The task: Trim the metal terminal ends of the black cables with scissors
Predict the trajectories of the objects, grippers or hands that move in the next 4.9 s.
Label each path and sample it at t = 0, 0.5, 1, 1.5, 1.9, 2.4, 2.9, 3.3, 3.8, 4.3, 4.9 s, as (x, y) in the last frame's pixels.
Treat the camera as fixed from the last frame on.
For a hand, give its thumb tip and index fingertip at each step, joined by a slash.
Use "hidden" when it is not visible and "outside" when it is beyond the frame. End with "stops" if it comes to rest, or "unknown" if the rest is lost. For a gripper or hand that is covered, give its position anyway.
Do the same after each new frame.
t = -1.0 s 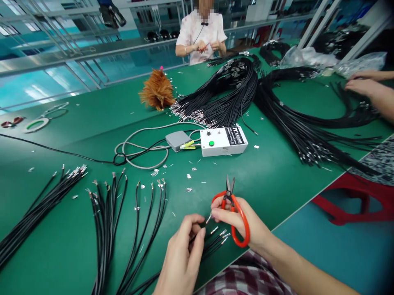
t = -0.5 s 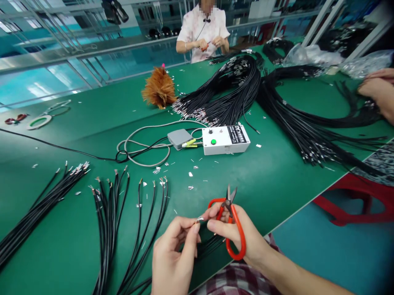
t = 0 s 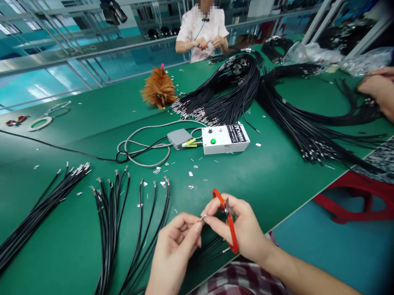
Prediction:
red-handled scissors: (228, 216) (219, 229) (221, 228) (217, 228) (221, 210) (219, 210) (223, 207) (226, 205) (226, 214) (225, 215) (212, 219)
black cable: (191, 229) (186, 230) (186, 233) (187, 233) (186, 231) (188, 251) (188, 234) (187, 233) (186, 230) (186, 231) (180, 234)
left hand: (205, 223)/(205, 230) (198, 218)/(197, 225) (200, 219)/(198, 231) (197, 221)/(197, 229) (198, 219)/(196, 232) (201, 232)/(202, 252) (200, 219)/(202, 231) (198, 219)/(200, 227) (198, 219)/(196, 227) (198, 221)/(201, 207) (188, 216)/(190, 205)
right hand: (207, 216)/(210, 216) (201, 240)/(223, 233) (202, 242)/(222, 244) (200, 243)/(229, 235) (196, 219)/(206, 214) (195, 215)/(205, 214) (199, 217)/(209, 211) (202, 212)/(212, 208) (198, 216)/(211, 215) (199, 216)/(211, 219) (197, 227)/(214, 219)

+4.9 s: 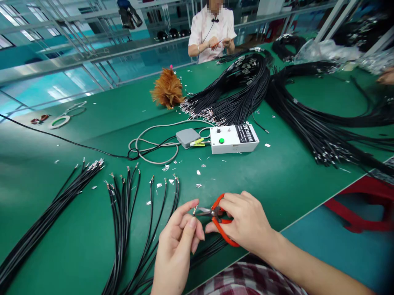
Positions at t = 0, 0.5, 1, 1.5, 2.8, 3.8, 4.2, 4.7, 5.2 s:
red-handled scissors: (219, 217) (217, 217) (248, 189) (244, 203) (233, 216) (222, 225) (222, 227) (220, 228) (225, 227)
black cable: (188, 229) (188, 230) (163, 232) hidden hidden hidden hidden hidden hidden
black cable: hidden hidden (189, 248) (207, 221) (194, 230) (185, 227) (189, 228) (189, 230) (186, 232)
left hand: (196, 212)/(197, 202) (198, 215)/(199, 204) (160, 190)/(141, 172) (206, 220)/(210, 223) (203, 224)/(206, 224) (197, 217)/(199, 219) (202, 219)/(204, 225) (204, 219)/(204, 225) (198, 219)/(201, 227)
right hand: (205, 224)/(221, 218) (206, 217)/(221, 216) (250, 163)/(235, 189) (224, 197)/(226, 204) (206, 227)/(213, 216) (206, 235)/(225, 229) (204, 242)/(230, 235) (203, 242)/(232, 234) (208, 238)/(239, 232)

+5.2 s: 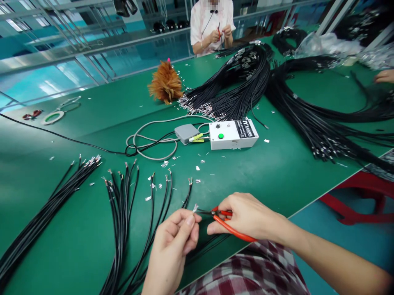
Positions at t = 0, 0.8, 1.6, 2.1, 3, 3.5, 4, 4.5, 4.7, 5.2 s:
red-handled scissors: (224, 221) (227, 207) (226, 201) (224, 204) (217, 207) (209, 214) (209, 213) (239, 189) (242, 185) (242, 186)
black cable: (186, 226) (192, 225) (192, 224) (192, 223) (182, 225) (181, 226) (182, 225) (170, 229) (170, 229) (159, 202)
bunch of black cables: (131, 227) (131, 227) (131, 227) (131, 227) (131, 227) (131, 227) (131, 227) (131, 227) (131, 227) (138, 216)
left hand: (197, 213)/(200, 222) (204, 214)/(203, 224) (203, 211)/(205, 220) (202, 210)/(202, 217) (192, 208)/(195, 203) (192, 207)/(195, 202) (192, 208)/(194, 202) (158, 190)/(142, 172) (212, 231)/(219, 227) (160, 206)/(161, 203)
right hand: (207, 232)/(238, 226) (204, 212)/(213, 210) (200, 208)/(210, 202) (200, 207)/(208, 203) (203, 208)/(212, 207) (196, 216)/(212, 214) (199, 211)/(214, 214) (238, 164)/(228, 190) (241, 163)/(231, 187) (241, 166)/(234, 187)

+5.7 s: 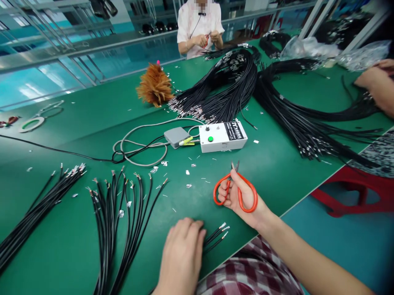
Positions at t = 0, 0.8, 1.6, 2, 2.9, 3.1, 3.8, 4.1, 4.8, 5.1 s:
red-handled scissors: (235, 188) (231, 207) (228, 208) (221, 212) (220, 201) (223, 203) (220, 209) (225, 207) (220, 216) (219, 215)
black cable: (206, 240) (190, 232) (180, 232) (183, 234) (180, 238) (181, 237) (180, 239) (182, 236) (183, 238) (179, 235)
left hand: (201, 231)/(203, 225) (200, 222)/(203, 220) (191, 219)/(195, 221) (197, 221)/(200, 232) (193, 218)/(198, 230) (193, 216)/(198, 228) (193, 218)/(198, 231) (197, 218)/(194, 229) (196, 225)/(198, 207) (192, 219)/(190, 205)
right hand: (232, 169)/(225, 188) (210, 209)/(212, 210) (206, 212)/(209, 207) (196, 218)/(203, 215) (209, 196)/(208, 191) (201, 206)/(206, 200) (196, 213)/(204, 209) (201, 209)/(207, 206) (197, 213)/(206, 216) (198, 213)/(204, 211)

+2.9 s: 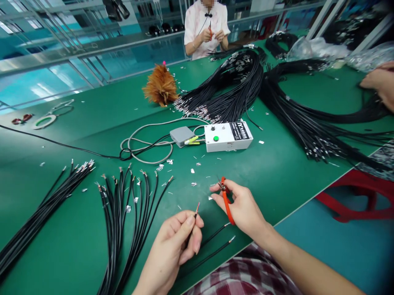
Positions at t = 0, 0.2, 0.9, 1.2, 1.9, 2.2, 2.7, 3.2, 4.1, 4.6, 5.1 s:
red-handled scissors: (225, 199) (229, 201) (226, 207) (231, 205) (226, 214) (225, 212) (212, 216) (214, 218) (243, 189) (240, 197) (217, 225)
black cable: (190, 231) (190, 231) (190, 232) (191, 230) (192, 231) (189, 228) (186, 232) (189, 231) (189, 224) (201, 228) (121, 199)
bunch of black cables: (124, 229) (124, 229) (124, 229) (124, 229) (124, 229) (124, 229) (124, 229) (124, 229) (124, 229) (124, 229) (109, 208)
left hand: (199, 214)/(204, 227) (199, 213)/(204, 225) (199, 215)/(204, 227) (203, 214)/(200, 226) (202, 221)/(204, 204) (198, 216)/(196, 202) (198, 217)/(195, 202) (200, 219)/(197, 204) (178, 206)/(180, 193) (193, 231)/(198, 234) (122, 209)/(124, 207)
right hand: (215, 194)/(214, 189) (207, 204)/(212, 197) (202, 210)/(210, 206) (207, 206)/(213, 203) (203, 210)/(212, 213) (204, 209)/(210, 209) (199, 221)/(216, 218) (200, 223)/(221, 221) (243, 167)/(234, 192) (226, 185)/(227, 201) (225, 227)/(220, 227)

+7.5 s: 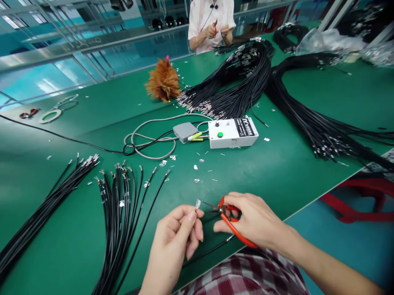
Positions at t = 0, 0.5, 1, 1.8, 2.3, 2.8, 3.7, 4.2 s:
red-handled scissors: (227, 217) (227, 223) (222, 220) (225, 207) (228, 207) (227, 195) (231, 206) (230, 209)
black cable: (188, 225) (190, 226) (191, 228) (191, 225) (195, 229) (191, 231) (194, 225) (191, 226)
left hand: (198, 209)/(202, 216) (201, 211)/(206, 220) (202, 212)/(207, 220) (203, 212)/(204, 224) (206, 218)/(206, 225) (200, 212)/(209, 225) (205, 216)/(206, 226) (201, 219)/(198, 198)
right hand: (214, 225)/(234, 219) (209, 236)/(235, 226) (205, 233)/(232, 225) (203, 216)/(218, 210) (205, 216)/(220, 211) (210, 194)/(218, 192) (203, 211)/(220, 207) (206, 209)/(218, 208)

